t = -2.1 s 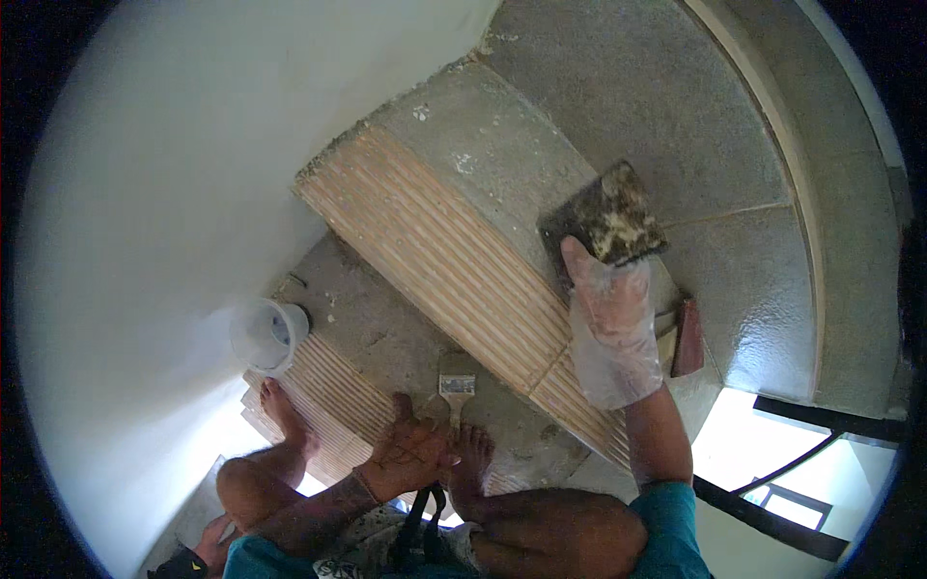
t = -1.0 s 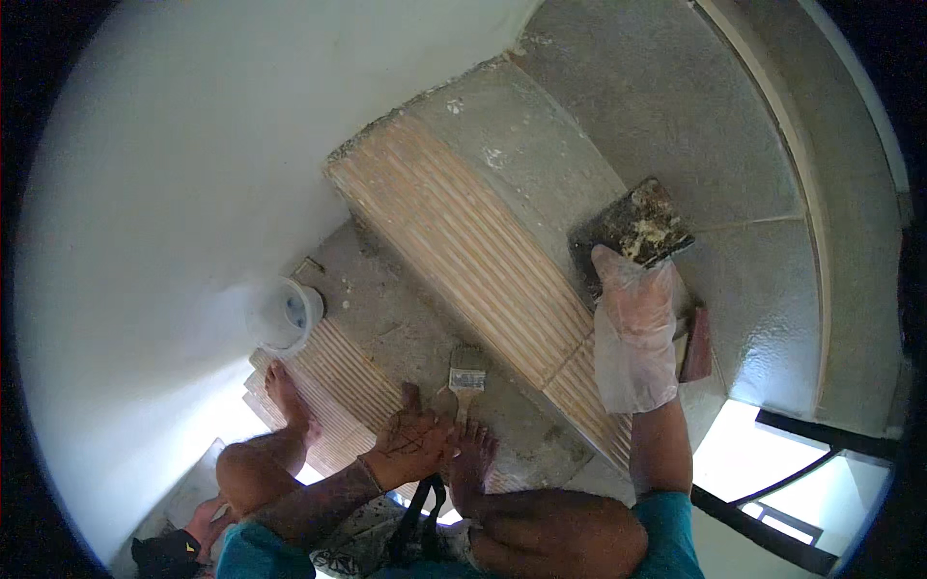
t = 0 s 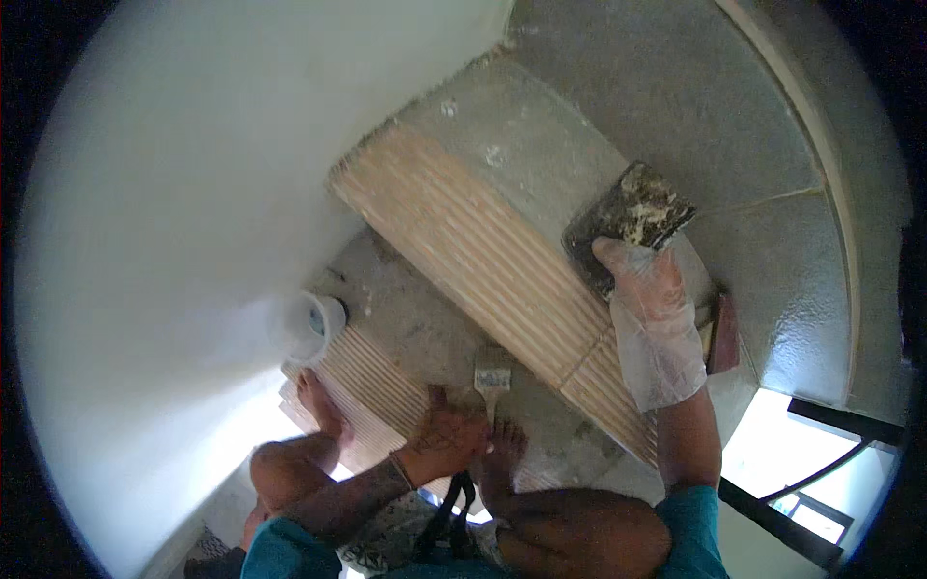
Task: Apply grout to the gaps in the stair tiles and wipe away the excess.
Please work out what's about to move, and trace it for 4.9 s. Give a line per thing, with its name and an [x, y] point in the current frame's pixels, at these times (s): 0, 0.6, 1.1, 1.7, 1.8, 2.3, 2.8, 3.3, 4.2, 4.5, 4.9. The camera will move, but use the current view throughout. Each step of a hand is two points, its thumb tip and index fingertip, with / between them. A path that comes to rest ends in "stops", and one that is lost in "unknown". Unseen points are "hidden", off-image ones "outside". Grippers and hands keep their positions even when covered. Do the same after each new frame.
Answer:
black grout-smeared scraper: [629, 220] [617, 195] [624, 198] [634, 201] [639, 184] [793, 200] [804, 194] [798, 193] [784, 155] [783, 149] [786, 185]
left hand: [484, 447]/[478, 430] [475, 431]/[475, 394] [484, 428]/[475, 395] [481, 433]/[471, 400] [488, 435]/[475, 403] [486, 424]/[473, 392] [473, 432]/[472, 391] [475, 429]/[469, 391] [476, 425]/[474, 391] [478, 427]/[475, 390] [479, 430]/[483, 390]
right hand: [591, 242]/[609, 224] [586, 230]/[609, 228] [595, 232]/[622, 214] [610, 232]/[624, 226] [630, 220]/[643, 210] [792, 200]/[806, 181] [810, 186]/[824, 184] [801, 191]/[817, 191] [784, 174]/[794, 186] [785, 173]/[797, 180] [784, 190]/[793, 196]

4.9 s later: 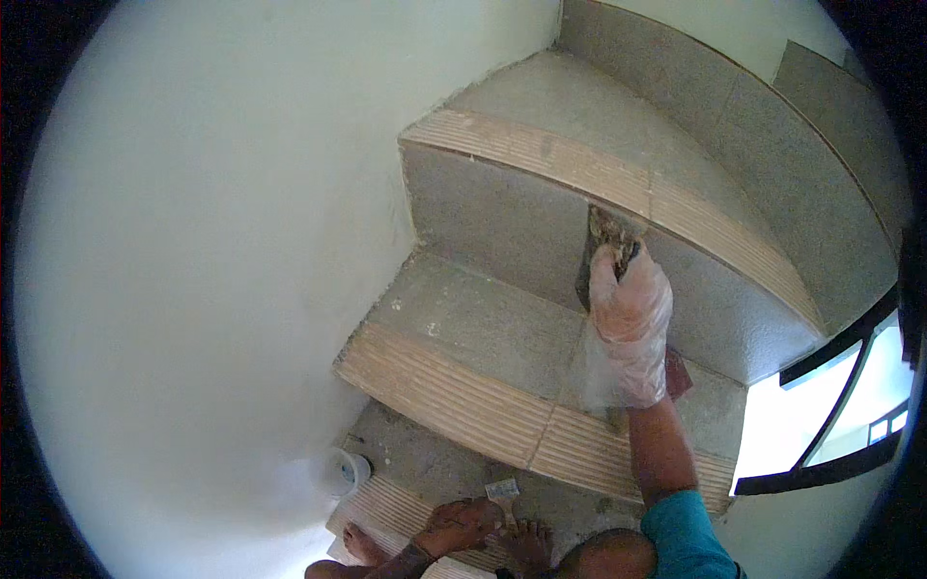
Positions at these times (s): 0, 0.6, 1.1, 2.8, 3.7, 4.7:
black grout-smeared scraper: [607, 246] [530, 187] [500, 170] [504, 322] [522, 335] [572, 352]
left hand: [496, 535]/[490, 504] [502, 525]/[491, 506] [504, 513]/[496, 505] [467, 520]/[454, 491] [459, 538]/[434, 533] [378, 557]/[352, 560]
right hand: [605, 252]/[620, 248] [525, 184]/[536, 163] [496, 162]/[512, 142] [516, 328]/[516, 328] [527, 366]/[529, 354] [560, 358]/[573, 344]

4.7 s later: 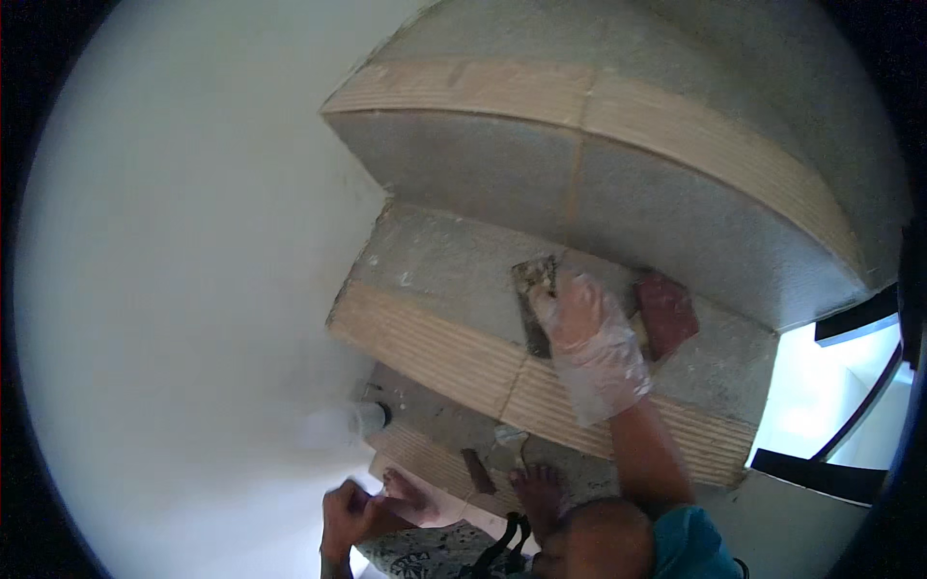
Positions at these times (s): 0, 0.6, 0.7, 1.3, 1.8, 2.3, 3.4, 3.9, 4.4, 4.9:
black grout-smeared scraper: [535, 297] [490, 278] [474, 253] [479, 265] [456, 276] [493, 256] [423, 304] [419, 297] [429, 262] [427, 270]
left hand: [377, 507]/[356, 510] [481, 476]/[468, 472] [485, 480]/[473, 474] [484, 478]/[475, 473] [484, 480]/[476, 469] [488, 485]/[475, 474] [498, 490]/[487, 471] [496, 485]/[488, 471] [492, 488]/[482, 463] [502, 488]/[486, 470]
right hand: [519, 305]/[536, 288] [495, 290]/[514, 258] [485, 269]/[500, 241] [476, 260]/[492, 236] [462, 270]/[477, 245] [486, 256]/[484, 233] [445, 299]/[422, 288] [443, 301]/[417, 286] [447, 272]/[437, 247] [411, 264]/[407, 225]

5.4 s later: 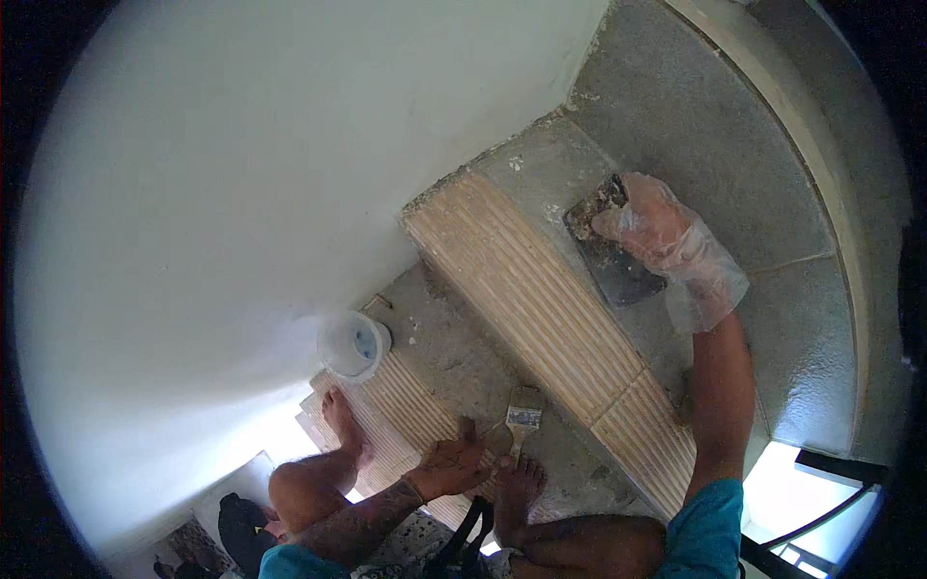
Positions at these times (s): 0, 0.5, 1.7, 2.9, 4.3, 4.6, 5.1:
black grout-smeared scraper: [607, 239] [600, 237] [613, 200] [611, 195] [602, 185] [598, 193] [598, 196]
left hand: [489, 474]/[481, 440] [491, 474]/[481, 440] [487, 470]/[476, 447] [480, 471]/[470, 455] [481, 469]/[472, 447] [478, 471]/[471, 438] [479, 470]/[476, 427]
right hand: [601, 224]/[613, 192] [598, 223]/[621, 201] [605, 233]/[605, 205] [600, 214]/[605, 216] [588, 217]/[600, 207] [585, 211]/[595, 208] [586, 219]/[595, 210]

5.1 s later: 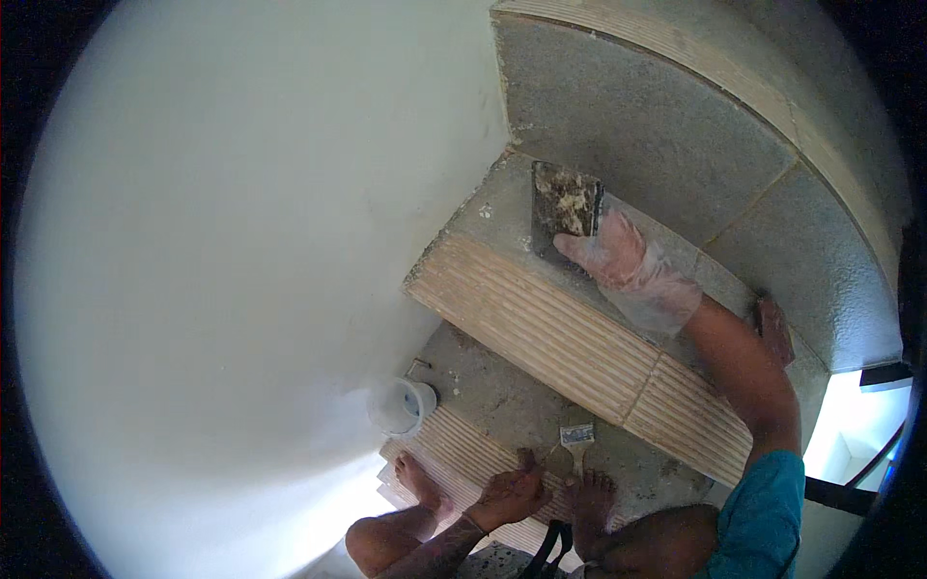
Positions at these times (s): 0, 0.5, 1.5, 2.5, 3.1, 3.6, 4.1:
black grout-smeared scraper: [565, 210] [563, 192] [573, 198] [566, 185] [554, 202] [554, 214] [580, 174]
left hand: [545, 493]/[534, 454] [548, 493]/[536, 474] [545, 496]/[530, 455] [549, 499]/[537, 468] [544, 506]/[534, 490] [546, 508]/[524, 462] [543, 508]/[534, 481]
right hand: [560, 235]/[570, 222] [555, 227]/[578, 229] [568, 226]/[572, 207] [564, 222]/[566, 196] [549, 226]/[539, 198] [549, 241]/[546, 204] [567, 221]/[573, 202]

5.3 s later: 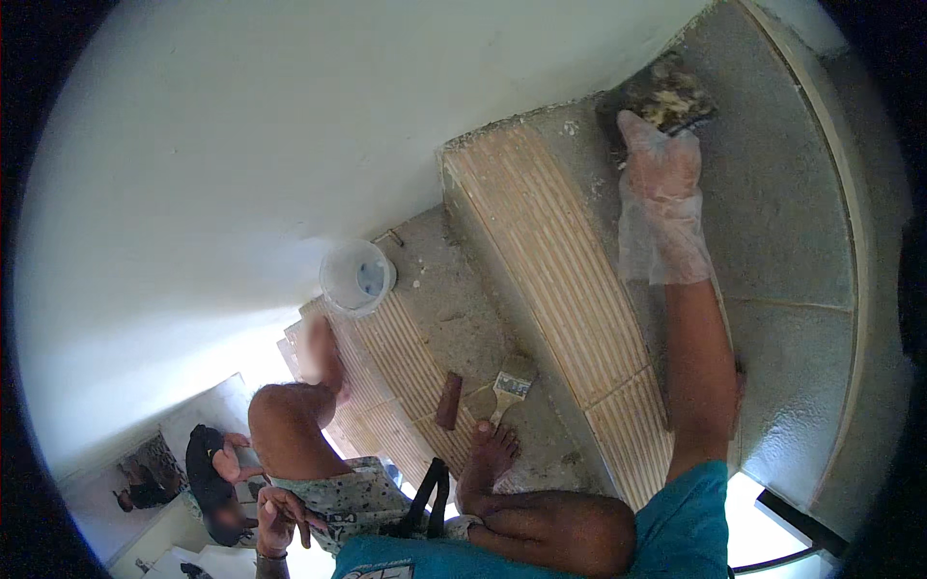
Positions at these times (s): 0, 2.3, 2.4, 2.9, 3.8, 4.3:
black grout-smeared scraper: [656, 101] [630, 111] [627, 112] [623, 129] [624, 116] [631, 123]
left hand: [262, 503]/[297, 522] [250, 499]/[295, 523] [249, 498]/[293, 523] [244, 496]/[290, 520] [245, 487]/[290, 517] [238, 488]/[285, 521]
right hand: [606, 133]/[620, 129] [594, 144]/[611, 143] [594, 140]/[613, 152] [589, 173]/[600, 152] [598, 150]/[614, 143] [602, 148]/[619, 150]

